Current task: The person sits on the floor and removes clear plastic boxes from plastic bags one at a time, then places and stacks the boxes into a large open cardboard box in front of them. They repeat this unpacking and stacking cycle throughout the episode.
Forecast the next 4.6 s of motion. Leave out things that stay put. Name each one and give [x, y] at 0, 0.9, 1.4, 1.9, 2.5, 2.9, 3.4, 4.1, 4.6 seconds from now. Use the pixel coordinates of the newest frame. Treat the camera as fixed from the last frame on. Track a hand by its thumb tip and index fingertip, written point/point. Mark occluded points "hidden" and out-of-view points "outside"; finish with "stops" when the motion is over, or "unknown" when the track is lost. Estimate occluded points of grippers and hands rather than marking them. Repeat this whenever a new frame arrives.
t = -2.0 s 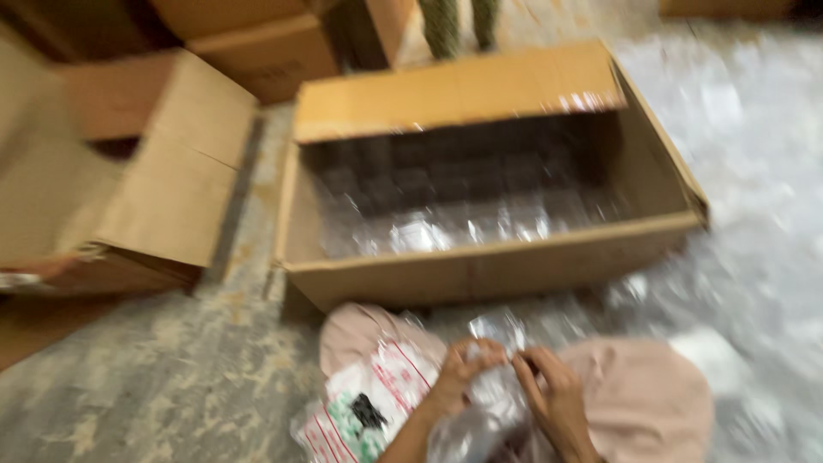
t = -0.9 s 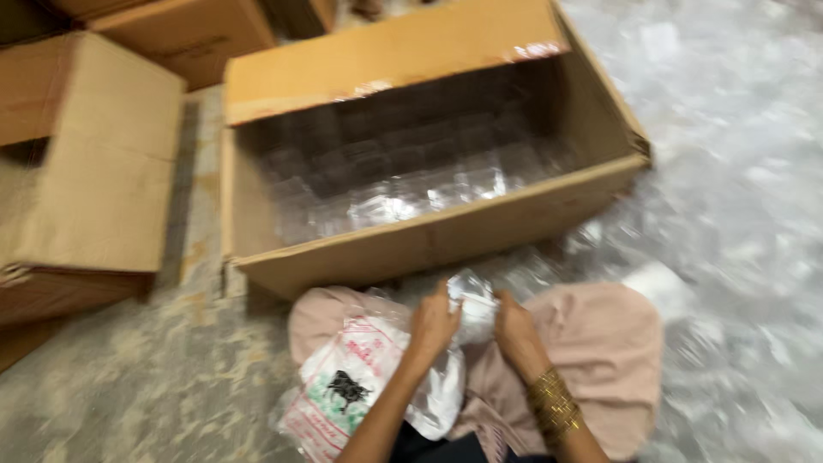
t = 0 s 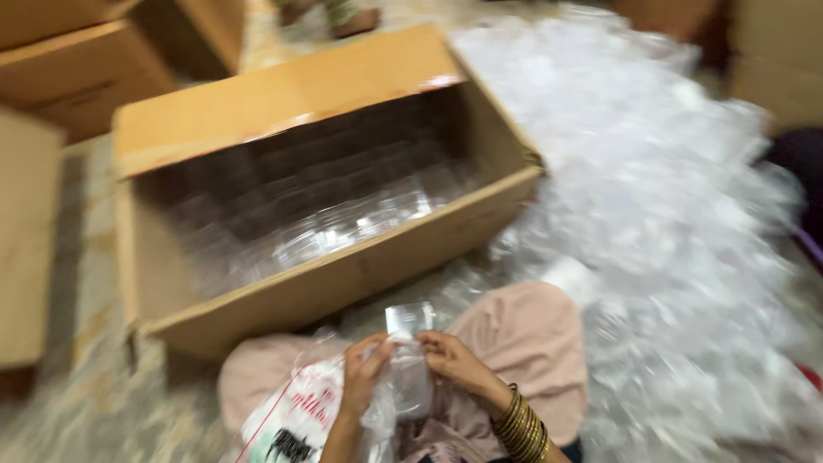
thin clear plastic bag: [401, 383] [416, 376] [414, 386] [416, 382] [401, 390] [381, 409] [372, 402] [354, 405] [382, 404]
small red cup: hidden hidden hidden hidden hidden [821, 371] [801, 382] outside [669, 301]
left hand: [393, 351]/[399, 352] [393, 348]/[411, 324] [394, 319]/[412, 310] [406, 331]/[410, 324] [388, 342]/[374, 332] [393, 368]/[392, 361] [377, 358]/[377, 353] [361, 357]/[360, 354] [376, 358]/[377, 356]
right hand: [425, 358]/[412, 340] [574, 168]/[582, 148] [428, 319]/[426, 326] [425, 322]/[425, 328] [423, 347]/[415, 332] [493, 340]/[487, 330] [724, 354]/[767, 362] [819, 371]/outside [692, 295]/[666, 298]

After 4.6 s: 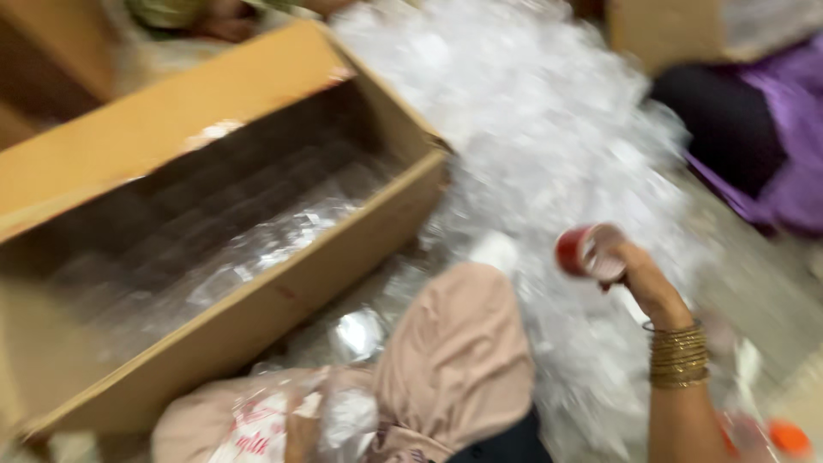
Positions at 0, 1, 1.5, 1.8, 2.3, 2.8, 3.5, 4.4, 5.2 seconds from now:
thin clear plastic bag: [347, 418] [344, 373] [343, 373] [344, 377] [362, 408] [357, 414] [372, 402] [351, 376] [363, 380]
left hand: [332, 374]/[333, 371] [344, 337]/[347, 343] [348, 347]/[333, 364] [360, 354]/[350, 363] [341, 343]/[354, 350] [354, 353]/[352, 349] [367, 370]/[365, 355] [329, 326]/[328, 323] [326, 338]/[331, 336]
right hand: [610, 240]/[592, 247] [373, 373]/[369, 373] [366, 378]/[357, 376] [362, 407]/[353, 344] [370, 363]/[367, 341] [370, 345]/[370, 347] [400, 343]/[384, 318] [366, 331]/[349, 318] [362, 338]/[343, 324]

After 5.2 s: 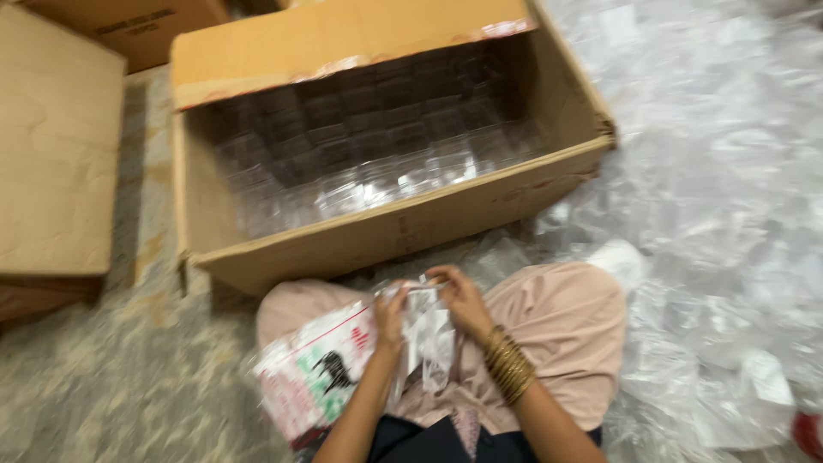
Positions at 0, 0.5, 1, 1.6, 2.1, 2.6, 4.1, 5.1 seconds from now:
thin clear plastic bag: [428, 332] [414, 325] [428, 338] [406, 349] [441, 311] [432, 347] [454, 297] [459, 311]
large open cardboard box: [379, 144] [379, 144] [379, 144] [379, 144] [379, 144] [379, 144] [358, 144] [358, 151]
stack of clear plastic boxes: hidden hidden hidden hidden hidden hidden [256, 196] [266, 217]
left hand: [407, 281]/[411, 282] [408, 277]/[411, 277] [400, 276]/[405, 284] [415, 299]/[418, 288] [429, 296]/[423, 284] [415, 283]/[410, 284] [460, 266]/[451, 266] [446, 280]/[443, 266]
right hand: [440, 295]/[427, 274] [440, 292]/[434, 280] [444, 297]/[445, 297] [424, 349]/[429, 298] [468, 276]/[449, 261] [438, 307]/[423, 316] [324, 167]/[320, 155] [287, 242]/[249, 190]

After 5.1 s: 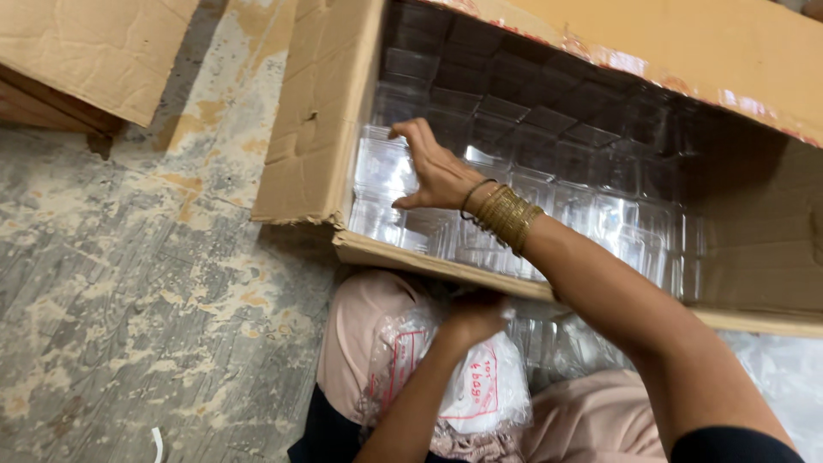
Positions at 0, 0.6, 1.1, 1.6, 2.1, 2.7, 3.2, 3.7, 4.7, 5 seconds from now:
thin clear plastic bag: [504, 354] [490, 359] [481, 348] [486, 354] [483, 352] [486, 348] [492, 343] [487, 344] [484, 369] [480, 361]
large open cardboard box: [553, 167] [545, 165] [539, 157] [555, 156] [572, 158] stops
stack of clear plastic boxes: [386, 170] [567, 327] [538, 334] [555, 347] [555, 347] [555, 347] [555, 347] [555, 347] hidden hidden
clear square plastic box: hidden hidden hidden [559, 217] [541, 228] [609, 294] [568, 307] [598, 205] [540, 340] [537, 334]
left hand: [507, 316]/[506, 296] [471, 305]/[490, 275] [463, 316]/[470, 293] [476, 326]/[478, 297] [519, 336]/[521, 330] [521, 310]/[547, 296] [523, 301]/[537, 268] [526, 301]/[553, 284] [519, 345]/[544, 304] [506, 334]/[530, 299]
right hand: [390, 208]/[384, 127] [556, 381]/[612, 297] [545, 375]/[564, 336] [539, 255]/[535, 211] [544, 249]/[538, 216] [629, 310]/[641, 272] [612, 311]/[597, 277] [642, 207]/[643, 191] [529, 377]/[559, 357] [536, 390]/[558, 373]

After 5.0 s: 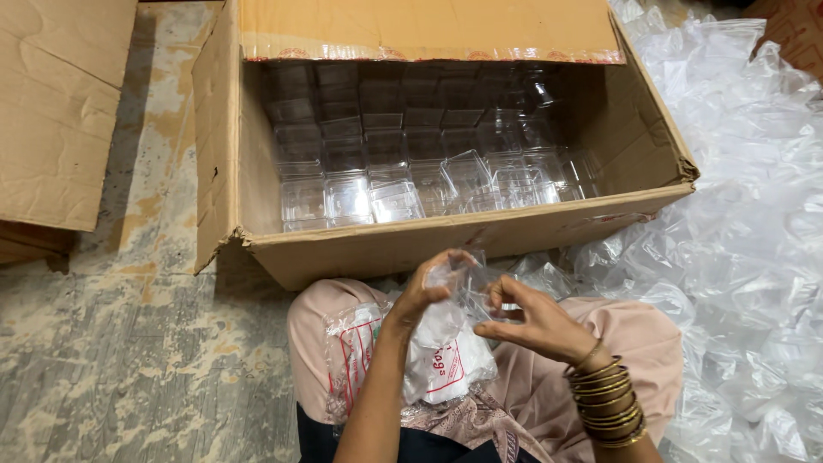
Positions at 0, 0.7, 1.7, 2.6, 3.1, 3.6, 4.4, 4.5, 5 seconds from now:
thin clear plastic bag: [435, 328] [445, 323] [440, 326] [439, 324] [443, 324] [445, 329] [454, 359] [458, 363] [460, 362]
large open cardboard box: [440, 139] [440, 139] [440, 139] [440, 139] [440, 139] [440, 139] [432, 150] [432, 155] [429, 162]
clear square plastic box: [471, 286] [483, 277] [466, 279] [463, 279] [467, 279] [497, 290] [510, 302] stops
left hand: [441, 293]/[464, 263] [461, 289]/[471, 260] [452, 283]/[465, 260] [450, 292]/[462, 256] [452, 293]/[465, 250] [453, 289]/[452, 283] [437, 332]/[450, 319] [440, 334]/[451, 318] [443, 337]/[452, 317]
right hand: [481, 331]/[499, 311] [471, 308]/[501, 242] [457, 316]/[478, 246] [455, 321]/[477, 249] [456, 323]/[485, 245] [507, 325]/[506, 255] [546, 211]/[538, 201] [544, 220]/[541, 208] [532, 193]/[520, 185]

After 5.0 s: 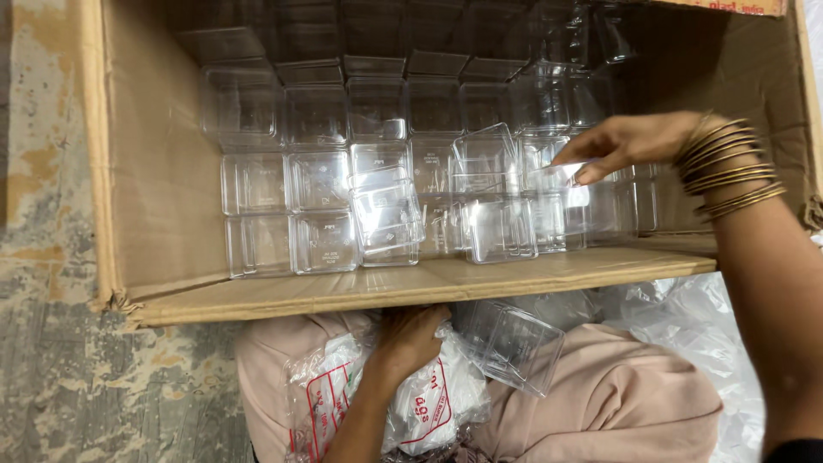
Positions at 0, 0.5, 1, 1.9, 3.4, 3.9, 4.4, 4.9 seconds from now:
thin clear plastic bag: [447, 367] [449, 365] [445, 337] [396, 386] outside outside outside outside
large open cardboard box: [437, 148] [445, 146] [462, 114] [576, 237] stops
clear square plastic box: [522, 350] [522, 350] [522, 350] hidden [545, 412] [518, 441] [514, 438] [559, 434]
bunch of clear plastic lids: [502, 229] [511, 231] [515, 200] [544, 326] [535, 343] stops
left hand: [431, 336]/[443, 312] [430, 328]/[443, 307] [439, 300]/[444, 281] [426, 301]/[424, 290] outside/[469, 386] outside/[503, 384] outside/[495, 383] [472, 447]/[479, 376]
right hand: [570, 190]/[552, 165] [519, 224]/[508, 202] [520, 203]/[521, 167] [571, 322]/[558, 304] [586, 411]/[560, 375] outside/[553, 391] outside/[545, 398] [579, 439]/[589, 370]

